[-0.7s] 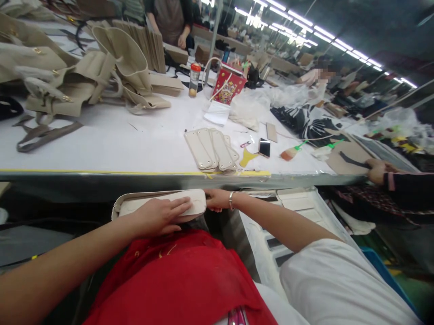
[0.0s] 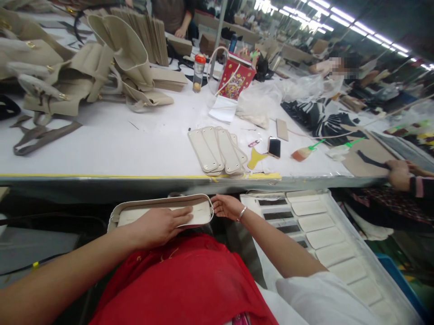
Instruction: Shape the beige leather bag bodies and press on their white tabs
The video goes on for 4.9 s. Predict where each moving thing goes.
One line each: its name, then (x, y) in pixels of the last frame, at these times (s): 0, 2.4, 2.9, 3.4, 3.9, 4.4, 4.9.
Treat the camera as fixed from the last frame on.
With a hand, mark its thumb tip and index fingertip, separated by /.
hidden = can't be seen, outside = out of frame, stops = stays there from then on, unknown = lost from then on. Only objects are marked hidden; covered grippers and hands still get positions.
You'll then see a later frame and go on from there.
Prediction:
left hand: (183, 228)/(195, 219) (123, 217)/(117, 226) (121, 218)/(116, 228) (120, 215)/(116, 226) (117, 215)/(114, 225) (119, 216)/(114, 226) (119, 212)/(118, 229)

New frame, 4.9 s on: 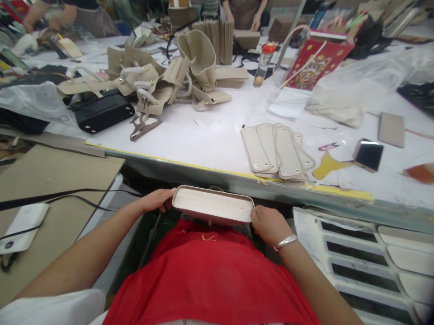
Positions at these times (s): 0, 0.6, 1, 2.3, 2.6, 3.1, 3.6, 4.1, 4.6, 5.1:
beige leather bag body with white base: (213, 206) (213, 206) (214, 203) (205, 204) (204, 203) (205, 203) (207, 205) (212, 206) (214, 209) (213, 206)
left hand: (179, 190)/(175, 203) (180, 198)/(172, 201) (180, 193)/(173, 202) (234, 234)/(241, 218) (233, 233)/(241, 218) (235, 238)/(243, 218) (176, 194)/(170, 197) (211, 194)/(214, 185) (230, 199)/(235, 203) (227, 199)/(231, 202)
right hand: (254, 210)/(256, 219) (254, 210)/(255, 219) (253, 208)/(255, 218) (252, 205)/(251, 216) (252, 211)/(253, 215) (244, 211)/(253, 213) (244, 210)/(253, 214) (247, 205)/(248, 197) (245, 203)/(246, 205) (235, 200)/(238, 198)

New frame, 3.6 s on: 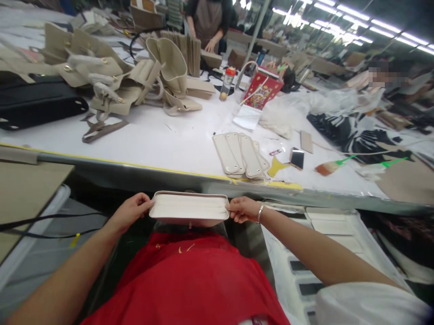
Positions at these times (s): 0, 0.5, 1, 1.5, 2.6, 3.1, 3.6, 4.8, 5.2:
left hand: (155, 201)/(146, 206) (193, 196)/(194, 188) (210, 200)/(214, 203) (207, 200)/(210, 202) (164, 199)/(168, 199) (193, 223)/(194, 212) (200, 225)/(203, 221) (200, 217)/(196, 222) (202, 218)/(196, 221)
right hand: (223, 208)/(231, 210) (226, 203)/(225, 195) (224, 201)/(224, 203) (215, 200)/(217, 198) (179, 200)/(185, 193) (217, 213)/(218, 210) (219, 226)/(216, 225) (215, 218)/(219, 232) (212, 219)/(206, 230)

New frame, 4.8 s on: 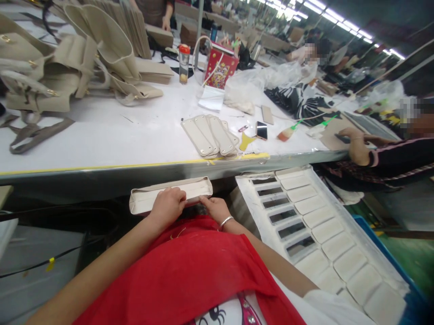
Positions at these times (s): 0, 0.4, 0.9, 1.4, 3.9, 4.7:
yellow plastic scraper tool: (246, 141) (246, 141) (246, 141) (246, 141) hidden (217, 183)
left hand: (185, 199)/(182, 205) (187, 199)/(181, 204) (176, 199)/(171, 199) (169, 199)/(164, 203) (207, 199)/(203, 179) (203, 158)/(202, 167)
right hand: (199, 197)/(206, 208) (198, 199)/(193, 209) (191, 197)/(183, 205) (179, 199)/(169, 208) unknown

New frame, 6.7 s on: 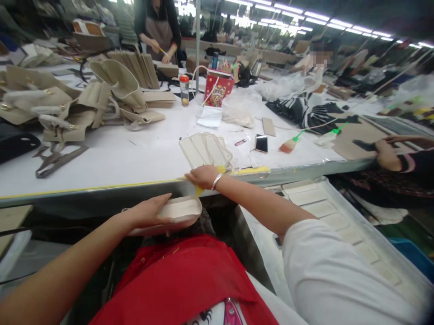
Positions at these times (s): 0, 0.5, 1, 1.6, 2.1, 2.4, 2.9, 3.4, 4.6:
beige leather bag body with white base: (165, 216) (160, 216) (160, 216) (156, 217) (159, 216) (157, 217) (160, 215) (160, 217) (164, 214)
yellow plastic scraper tool: (205, 183) (234, 215) (211, 219) (203, 222) (200, 221) (213, 222) (165, 198) (138, 198) (140, 198)
left hand: (174, 220)/(172, 195) (196, 218)/(192, 198) (194, 216)/(193, 193) (184, 222)/(191, 196) (204, 203)/(200, 190) (178, 197)/(175, 186) (108, 212)/(126, 208) (101, 215)/(131, 209) (115, 211)/(130, 210)
right hand: (185, 179)/(193, 180) (225, 212)/(227, 215) (205, 218)/(204, 215) (197, 214)/(199, 217) (197, 212)/(199, 218) (208, 212)/(209, 216) (158, 200)/(166, 193) (111, 203)/(129, 201) (115, 207)/(131, 206)

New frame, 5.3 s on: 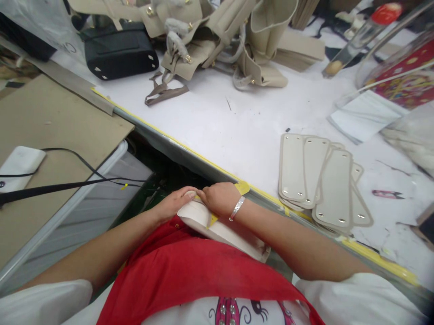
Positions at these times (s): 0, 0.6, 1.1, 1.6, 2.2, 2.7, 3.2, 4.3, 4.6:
beige leather bag body with white base: (221, 229) (214, 225) (215, 223) (216, 225) (218, 224) (224, 226) (222, 225) (210, 221) (218, 221)
yellow plastic scraper tool: (218, 204) (237, 218) (203, 268) (168, 249) (175, 235) (175, 241) (172, 244) (413, 274) (375, 235)
left hand: (196, 194)/(200, 194) (178, 188)/(186, 189) (169, 185)/(193, 187) (161, 185)/(190, 186) (173, 185)/(193, 187) (186, 189)/(196, 189) (203, 198)/(201, 188) (194, 192)/(199, 193) (195, 206)/(198, 182)
right hand: (193, 193)/(207, 198) (225, 199)/(231, 202) (196, 259)/(200, 251) (172, 234)/(174, 227) (180, 225)/(178, 220) (180, 224)/(177, 225) (176, 225)/(175, 223) outside (392, 226)/(390, 223)

